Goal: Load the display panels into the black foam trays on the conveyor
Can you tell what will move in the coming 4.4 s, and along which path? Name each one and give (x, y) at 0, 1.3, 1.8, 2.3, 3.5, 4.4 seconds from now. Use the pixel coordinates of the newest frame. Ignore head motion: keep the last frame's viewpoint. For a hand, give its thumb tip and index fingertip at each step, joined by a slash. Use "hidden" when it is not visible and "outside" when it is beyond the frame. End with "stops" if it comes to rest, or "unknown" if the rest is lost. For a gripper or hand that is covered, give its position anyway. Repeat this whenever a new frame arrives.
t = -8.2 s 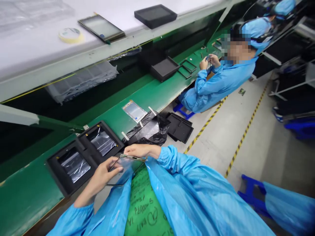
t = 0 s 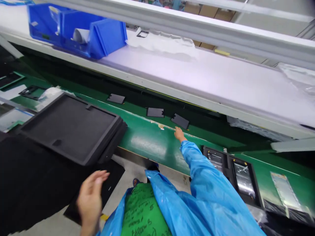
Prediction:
display panel: (181, 121) (153, 138) (154, 139) (164, 153) (199, 175) (210, 178)
display panel: (156, 112) (163, 113) (159, 125) (176, 171) (233, 185) (225, 172)
left hand: (103, 174)/(103, 170) (153, 135)/(152, 136) (153, 136)/(153, 136) (171, 165)/(173, 165) (205, 175)/(201, 174) (224, 181)/(218, 179)
right hand: (175, 133)/(176, 127) (165, 120)/(162, 115) (162, 131)/(158, 126) (176, 174)/(177, 164) (237, 189)/(233, 187) (220, 185)/(219, 176)

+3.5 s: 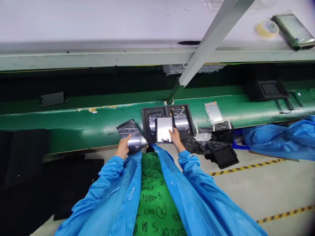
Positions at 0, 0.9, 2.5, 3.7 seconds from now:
display panel: (132, 136) (147, 133) (158, 121) hidden
display panel: (164, 129) (156, 122) hidden hidden
large black foam tray: (17, 161) (17, 161) (17, 161) (131, 135)
left hand: (133, 134)/(131, 135) (148, 131)/(147, 131) unknown
right hand: (169, 130)/(170, 129) (152, 135)/(153, 128) (159, 124)/(160, 120) (149, 143)/(153, 133)

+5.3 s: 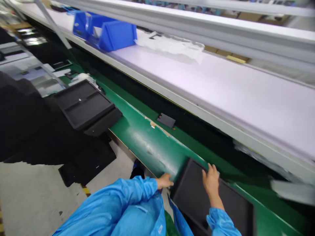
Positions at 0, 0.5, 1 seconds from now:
display panel: (166, 121) (168, 118) (150, 121)
large black foam tray: (213, 202) (203, 185) (194, 171)
right hand: (204, 170)/(208, 165) (168, 124)/(168, 119) (159, 129)/(157, 128)

